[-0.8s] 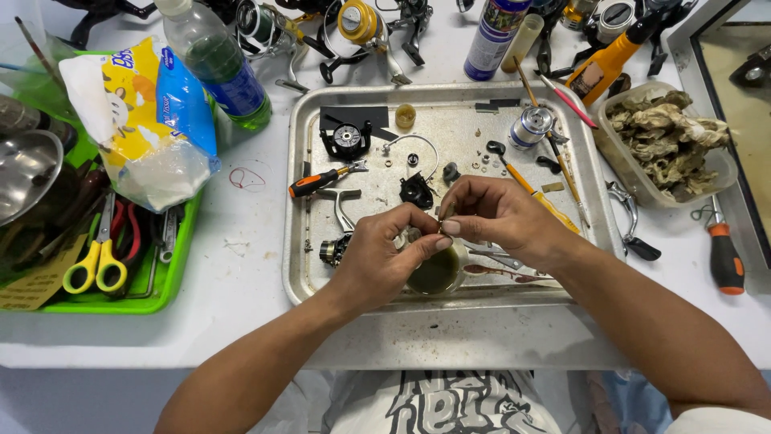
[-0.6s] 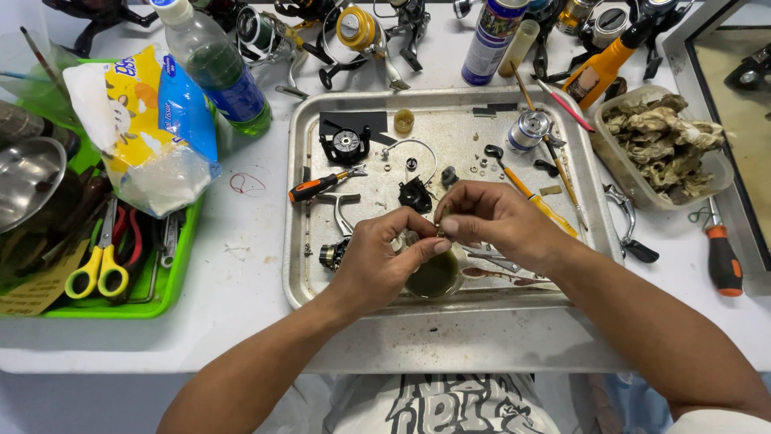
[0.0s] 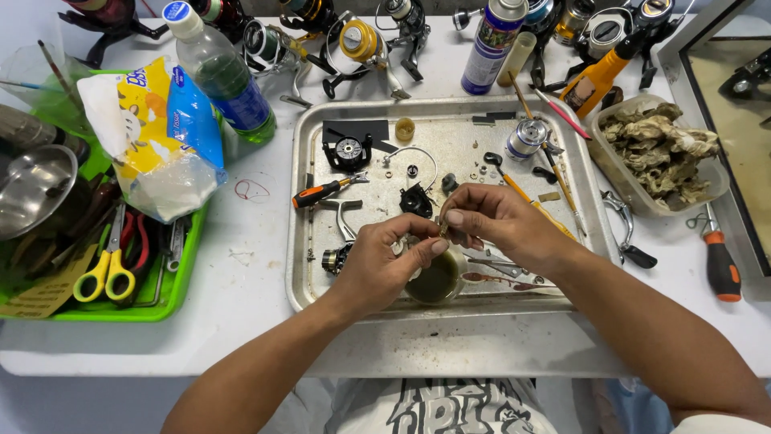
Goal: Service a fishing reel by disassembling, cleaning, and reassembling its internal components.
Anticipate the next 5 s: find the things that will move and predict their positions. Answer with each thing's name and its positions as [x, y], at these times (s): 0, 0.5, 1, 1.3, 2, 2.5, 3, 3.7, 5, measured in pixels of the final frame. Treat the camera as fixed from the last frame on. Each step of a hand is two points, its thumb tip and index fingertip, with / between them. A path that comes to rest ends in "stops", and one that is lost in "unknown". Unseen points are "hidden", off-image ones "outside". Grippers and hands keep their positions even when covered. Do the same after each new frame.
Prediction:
small brass pinion shaft: [442, 228] [447, 232] [446, 236] [447, 234] [448, 242] [453, 250] [452, 246] [450, 244] [451, 229]
right hand: [449, 216]/[445, 221] [455, 223]/[448, 231] [455, 235]/[452, 238] [455, 235]/[452, 241] [457, 252]/[461, 262] [462, 253]/[468, 269] [462, 247]/[469, 259] [457, 246]/[471, 255] [474, 220]/[467, 211]

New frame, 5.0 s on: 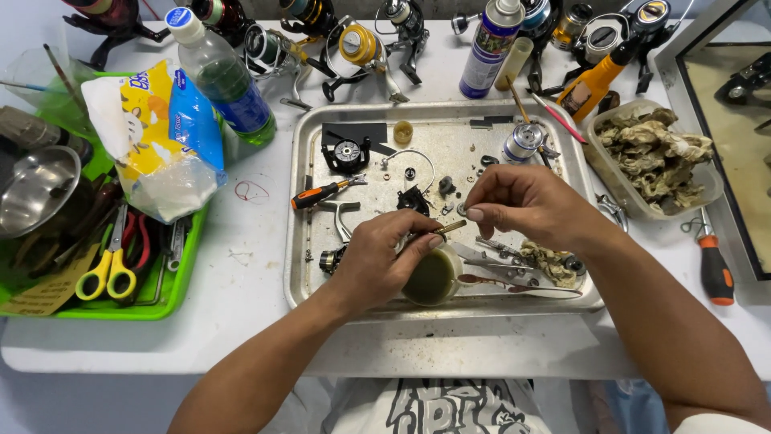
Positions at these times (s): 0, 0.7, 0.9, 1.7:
small metal bearing: [463, 211] [453, 234] stops
right hand: [472, 218]/[465, 210] [454, 235]/[449, 245] [453, 235]/[449, 246] [458, 239]/[457, 252]

